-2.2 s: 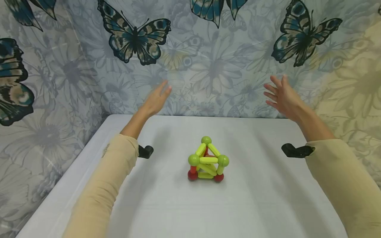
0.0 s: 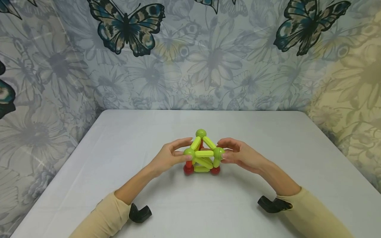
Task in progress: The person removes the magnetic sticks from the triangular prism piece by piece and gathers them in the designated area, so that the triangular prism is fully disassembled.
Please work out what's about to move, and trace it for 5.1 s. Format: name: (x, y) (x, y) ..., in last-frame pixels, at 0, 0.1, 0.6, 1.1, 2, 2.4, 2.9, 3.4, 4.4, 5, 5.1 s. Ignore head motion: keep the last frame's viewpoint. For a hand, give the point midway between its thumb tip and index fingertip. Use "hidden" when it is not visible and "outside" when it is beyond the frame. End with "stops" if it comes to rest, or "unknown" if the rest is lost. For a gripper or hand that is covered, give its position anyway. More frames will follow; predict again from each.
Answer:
green magnetic ball: (218, 153) (217, 150) (213, 148) (214, 148) (214, 147) (218, 141) (226, 142) (226, 136) (224, 125) stops
right hand: (225, 151) (223, 149) (215, 149) (215, 150) (217, 147) (222, 138) (228, 136) (230, 132) (230, 122) stops

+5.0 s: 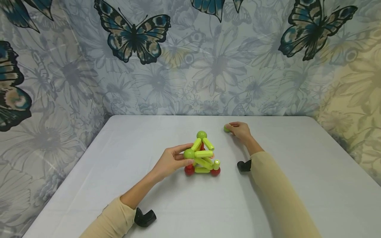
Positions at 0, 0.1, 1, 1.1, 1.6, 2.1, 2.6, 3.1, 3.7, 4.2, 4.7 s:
right hand: (233, 125) (234, 125) (238, 122) (238, 122) (244, 119) (243, 122) (236, 134) (227, 145) (221, 161) (222, 163) (225, 155)

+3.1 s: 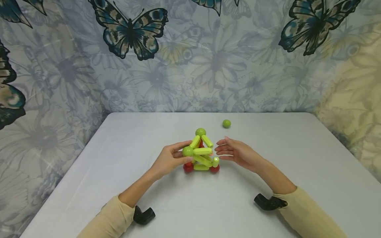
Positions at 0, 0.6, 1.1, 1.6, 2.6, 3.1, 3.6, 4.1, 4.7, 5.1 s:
short lime-green magnetic stick: (215, 162) (214, 162) (215, 160) (218, 156) (225, 148) (233, 139) (233, 134) stops
right hand: (226, 143) (220, 159) (221, 160) (224, 153) (230, 146) (242, 135) (244, 130) (244, 130) (244, 130) (250, 124)

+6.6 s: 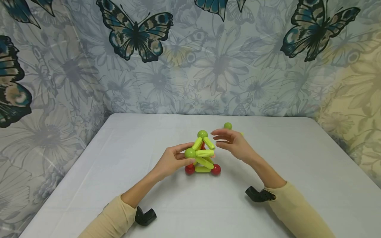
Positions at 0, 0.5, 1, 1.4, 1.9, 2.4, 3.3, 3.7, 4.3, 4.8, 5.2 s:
short lime-green magnetic stick: (209, 143) (209, 144) (209, 145) (210, 146) (213, 140) (215, 135) (217, 133) (225, 133) (232, 136) (235, 138) (237, 139)
right hand: (219, 139) (215, 144) (213, 145) (213, 147) (216, 140) (221, 130) (217, 132) (227, 132) (239, 133) (245, 137) (247, 139)

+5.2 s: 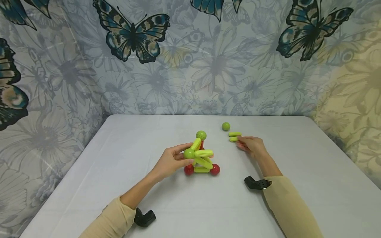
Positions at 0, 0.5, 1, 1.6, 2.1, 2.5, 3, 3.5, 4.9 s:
long orange magnetic stick: hidden hidden hidden hidden hidden hidden (208, 148) (212, 143) (214, 139)
right hand: (245, 138) (248, 138) (248, 137) (239, 129) (224, 140) (215, 150) (210, 155) (217, 145) (217, 139)

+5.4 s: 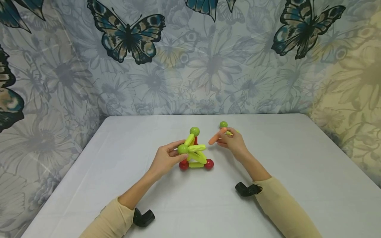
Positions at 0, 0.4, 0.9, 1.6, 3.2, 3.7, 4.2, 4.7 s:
long orange magnetic stick: (217, 136) (222, 136) (227, 139) (232, 139) stops
right hand: (225, 131) (233, 129) (237, 131) (246, 136) (248, 137) (249, 136) (247, 129) (227, 135)

